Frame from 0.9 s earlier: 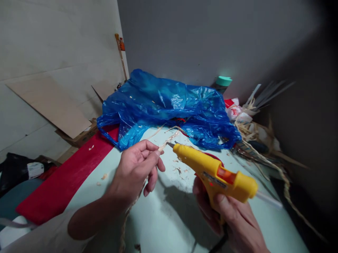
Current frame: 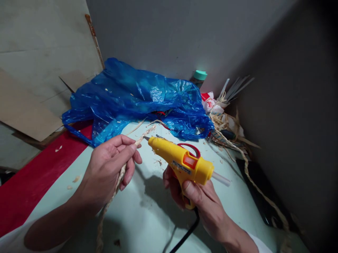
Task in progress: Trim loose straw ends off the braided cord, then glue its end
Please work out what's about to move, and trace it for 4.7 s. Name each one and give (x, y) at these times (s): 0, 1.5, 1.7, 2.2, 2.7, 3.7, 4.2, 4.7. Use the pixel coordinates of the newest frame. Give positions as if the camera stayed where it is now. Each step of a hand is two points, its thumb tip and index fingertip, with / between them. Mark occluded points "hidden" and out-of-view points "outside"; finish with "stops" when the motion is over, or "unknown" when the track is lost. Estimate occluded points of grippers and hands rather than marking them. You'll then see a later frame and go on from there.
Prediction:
yellow hot glue gun: (181, 161) (195, 161) (196, 159) (209, 145) (211, 162) (202, 173) (204, 161) (198, 163)
braided straw cord: (136, 145) (139, 144) (140, 144) (147, 148) (154, 158) (151, 161) (151, 171) (152, 179)
left hand: (141, 144)/(136, 152) (141, 144)/(137, 153) (140, 144)/(137, 153) (145, 149)/(142, 159) (155, 157)/(150, 167) (161, 163)/(160, 162) (163, 172)/(162, 171) (163, 178)/(162, 180)
right hand: (183, 182)/(165, 186) (194, 170)/(181, 179) (191, 166)/(184, 174) (187, 157)/(187, 151) (181, 172)/(181, 167) (172, 188)/(172, 182) (173, 174)/(177, 167) (168, 176)/(169, 175)

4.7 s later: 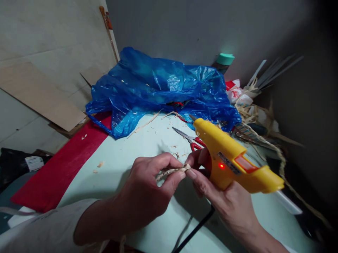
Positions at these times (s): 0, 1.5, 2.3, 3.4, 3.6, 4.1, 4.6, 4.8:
yellow hot glue gun: (228, 157) (236, 145) (238, 157) (248, 141) (246, 141) (240, 143) (247, 140) (242, 143)
braided straw cord: (172, 171) (190, 163) (185, 168) (180, 168) (182, 170) (180, 170) (184, 171) (184, 169)
left hand: (183, 171)/(182, 173) (191, 166)/(185, 166) (187, 170)/(190, 174) (174, 143)/(183, 152) (171, 139)/(167, 145) (181, 159)/(170, 176) (182, 159)/(186, 168) (185, 161)/(187, 163)
right hand: (190, 169)/(191, 168) (205, 157)/(209, 156) (199, 169)/(206, 165) (211, 152)/(218, 151) (216, 150)/(221, 148) (209, 155)/(214, 152) (217, 150)/(220, 150) (209, 154)/(212, 154)

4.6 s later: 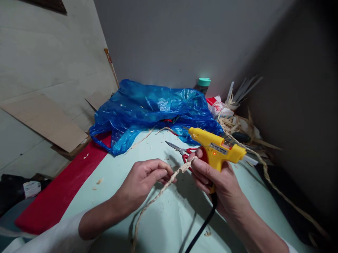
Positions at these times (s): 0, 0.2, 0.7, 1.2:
yellow hot glue gun: (215, 148) (212, 151) (201, 167) (211, 157)
braided straw cord: (171, 179) (170, 177) (171, 177) (175, 171)
left hand: (169, 169)/(174, 177) (171, 170)/(173, 172) (173, 180)/(170, 191) (172, 173)/(173, 187)
right hand: (193, 159)/(199, 159) (187, 162)/(194, 162) (172, 178)/(185, 176) (186, 163)/(190, 166)

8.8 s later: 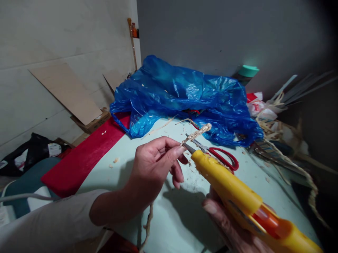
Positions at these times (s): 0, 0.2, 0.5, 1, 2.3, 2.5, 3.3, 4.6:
yellow hot glue gun: (240, 202) (240, 202) (240, 201) (256, 197) (244, 199) (242, 200) (277, 167) hidden
braided straw cord: (184, 143) (184, 143) (184, 141) (185, 141) (186, 140) (186, 139) (196, 157) (193, 160)
left hand: (185, 146)/(185, 156) (185, 146)/(184, 157) (186, 146)/(184, 156) (187, 146)/(185, 155) (189, 146)/(185, 157) (189, 146)/(185, 155) (193, 158)/(189, 168) (189, 158)/(185, 163)

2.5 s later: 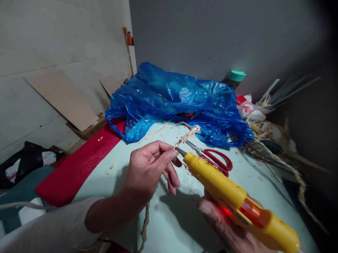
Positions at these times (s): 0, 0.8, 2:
yellow hot glue gun: (231, 200) (262, 166) hidden
braided straw cord: (178, 143) (189, 160) (186, 163)
left hand: (181, 149)/(178, 158) (185, 161)/(183, 171) (182, 161)/(179, 166)
right hand: (193, 209)/(199, 201) (232, 162)/(227, 158) unknown

